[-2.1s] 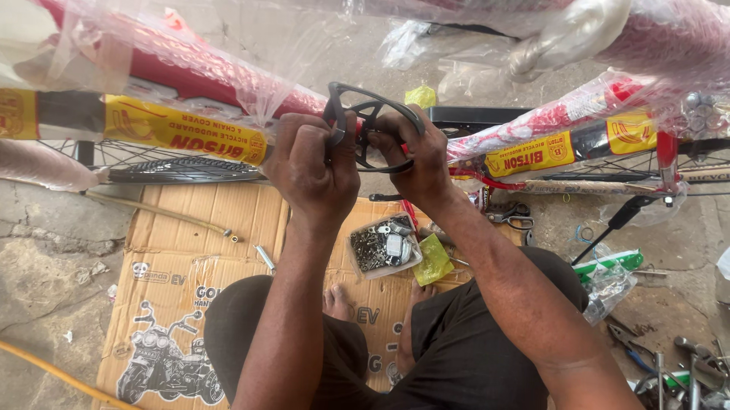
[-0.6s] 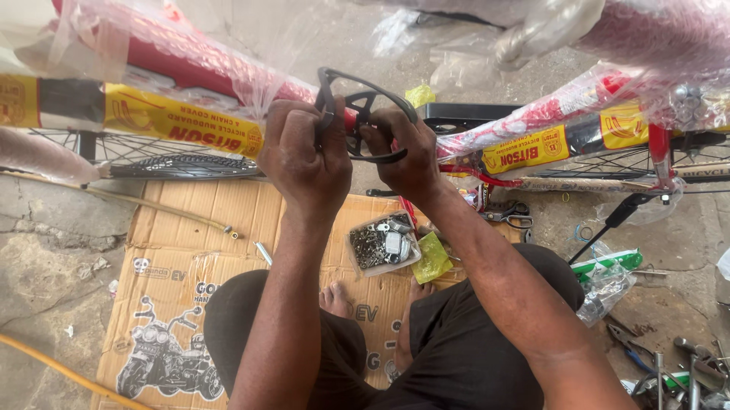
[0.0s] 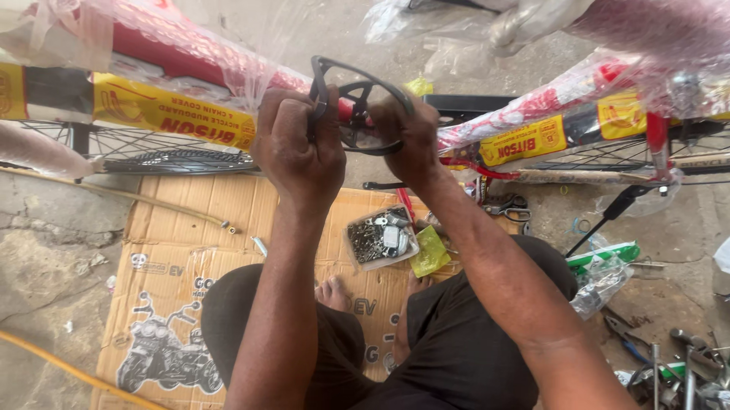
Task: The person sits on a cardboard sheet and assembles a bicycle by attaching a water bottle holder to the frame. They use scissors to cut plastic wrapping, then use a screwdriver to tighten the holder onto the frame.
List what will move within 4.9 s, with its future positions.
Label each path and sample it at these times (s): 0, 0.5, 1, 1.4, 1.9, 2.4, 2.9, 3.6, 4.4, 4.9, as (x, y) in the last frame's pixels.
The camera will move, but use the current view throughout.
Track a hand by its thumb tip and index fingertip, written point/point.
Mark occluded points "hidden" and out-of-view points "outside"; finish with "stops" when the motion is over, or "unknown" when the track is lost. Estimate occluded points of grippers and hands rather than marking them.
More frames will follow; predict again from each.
right hand: (363, 107)/(371, 111) (346, 111)/(358, 112) (349, 106)/(363, 114) (360, 118)/(371, 111) (354, 113)/(371, 110) (349, 111)/(367, 112) (349, 107)/(368, 111) (353, 110)/(369, 111) stops

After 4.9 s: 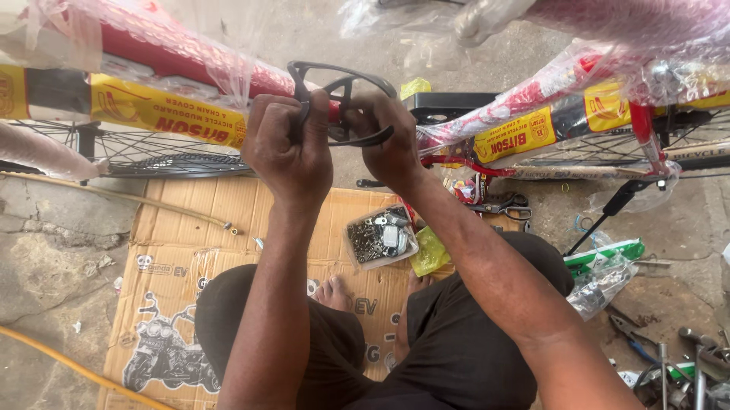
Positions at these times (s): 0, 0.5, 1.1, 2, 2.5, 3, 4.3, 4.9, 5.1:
black water bottle holder: (341, 102) (345, 100) (344, 101) (386, 135) (386, 135) (386, 135) (386, 135) (388, 118) (393, 112)
small silver bolt: hidden hidden hidden hidden (379, 196) (380, 195) (401, 224) (429, 132) (422, 141)
left hand: (326, 93)/(310, 128) (325, 92)/(309, 127) (325, 95)/(311, 130) (309, 183)/(363, 185) (339, 185)/(377, 164) (374, 190)/(380, 186) (365, 178)/(377, 180) (396, 167)/(382, 148) (413, 152)/(403, 144)
right hand: (346, 105)/(357, 107) (345, 108)/(354, 110) (349, 107)/(358, 111) (436, 192)/(443, 185) (376, 202)/(380, 191) (390, 193)/(388, 190) (388, 207)/(390, 211) (437, 128)/(431, 121) (424, 119)/(423, 114)

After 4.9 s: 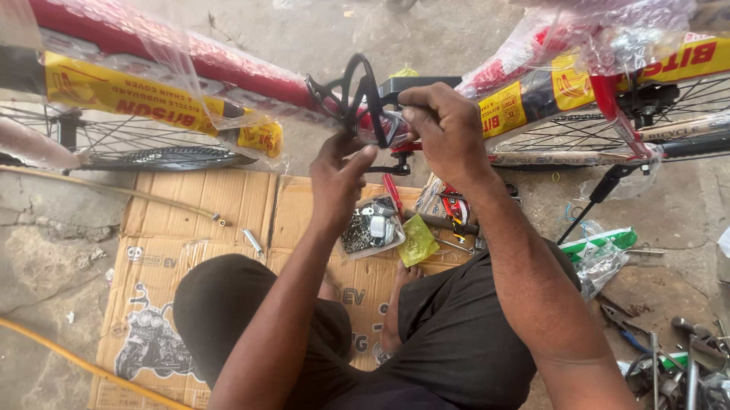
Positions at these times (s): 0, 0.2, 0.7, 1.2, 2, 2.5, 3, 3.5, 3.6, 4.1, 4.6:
black water bottle holder: (352, 100) (356, 94) (348, 99) (345, 100) (342, 97) (343, 99) (352, 102) (346, 93) (347, 94) (369, 95) (368, 95)
left hand: (368, 151)/(356, 134) (384, 136)/(377, 129) (359, 132)/(366, 134) (370, 130)/(370, 130) (370, 133)/(373, 133) (370, 134)/(377, 136) (373, 131)/(378, 127) (374, 128)/(382, 126) (375, 131)/(380, 126) (376, 115)/(372, 114) (373, 119)/(364, 119)
right hand: (406, 112)/(401, 104) (393, 102)/(393, 97) (367, 109)/(365, 101) (371, 112)/(370, 106) (359, 120)/(357, 114) (359, 112)/(360, 109) (384, 95)/(397, 65) (372, 102)/(373, 85) (374, 102)/(372, 93) (385, 90)/(378, 86) (382, 88)/(374, 84)

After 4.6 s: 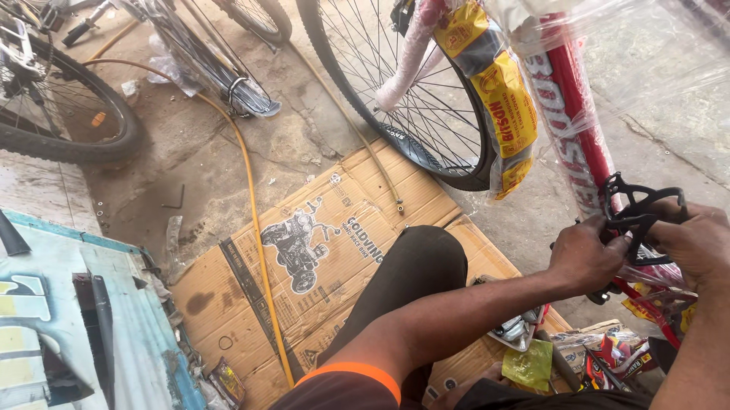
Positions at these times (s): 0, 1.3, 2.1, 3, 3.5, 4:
black water bottle holder: (641, 219) (630, 213) (624, 212) (632, 210) stops
left hand: (629, 238)/(613, 232) (595, 224)/(573, 203) (598, 221)/(580, 208) (620, 180)/(616, 177) (614, 183)/(621, 176) (611, 193)/(619, 182)
right hand: (642, 223)/(636, 214) (625, 214)/(630, 209) (625, 220)/(625, 214) (626, 212)/(700, 204) (622, 209)/(674, 225) (618, 218)/(621, 211)

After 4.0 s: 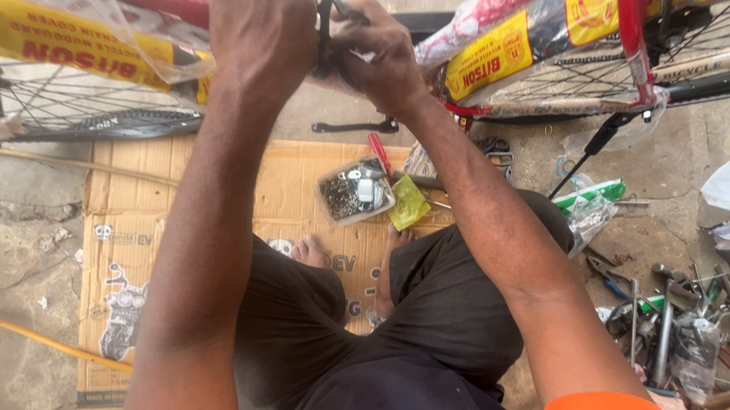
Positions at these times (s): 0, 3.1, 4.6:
right hand: (333, 53)/(326, 47) (337, 37)/(362, 25) (342, 48)/(339, 54)

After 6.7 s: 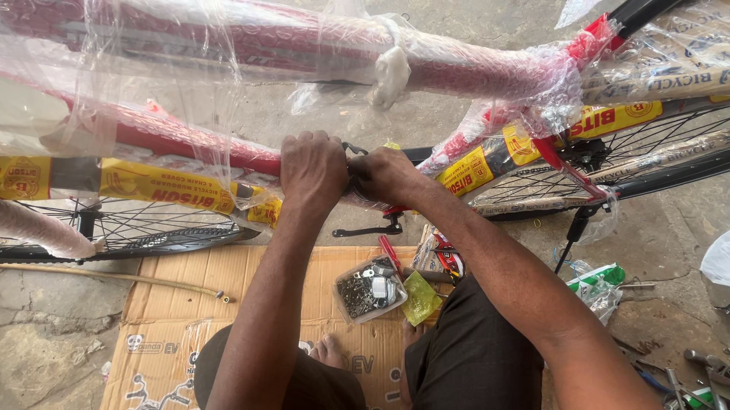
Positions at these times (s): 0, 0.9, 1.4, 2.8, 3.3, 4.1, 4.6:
black water bottle holder: (351, 162) (350, 161) (351, 161) (344, 164) (345, 161) (341, 177) (340, 180)
left hand: (338, 154)/(333, 157) (337, 154)/(331, 158) (337, 157)/(332, 158) (333, 149)/(329, 151) (333, 152)/(332, 152) (327, 156)/(321, 137) (351, 237)/(348, 242)
right hand: (354, 178)/(354, 177) (352, 178)/(350, 178) (353, 178)/(349, 177) (353, 177)/(353, 179) (351, 175)/(354, 177) (436, 255)/(429, 258) (373, 243)/(381, 236)

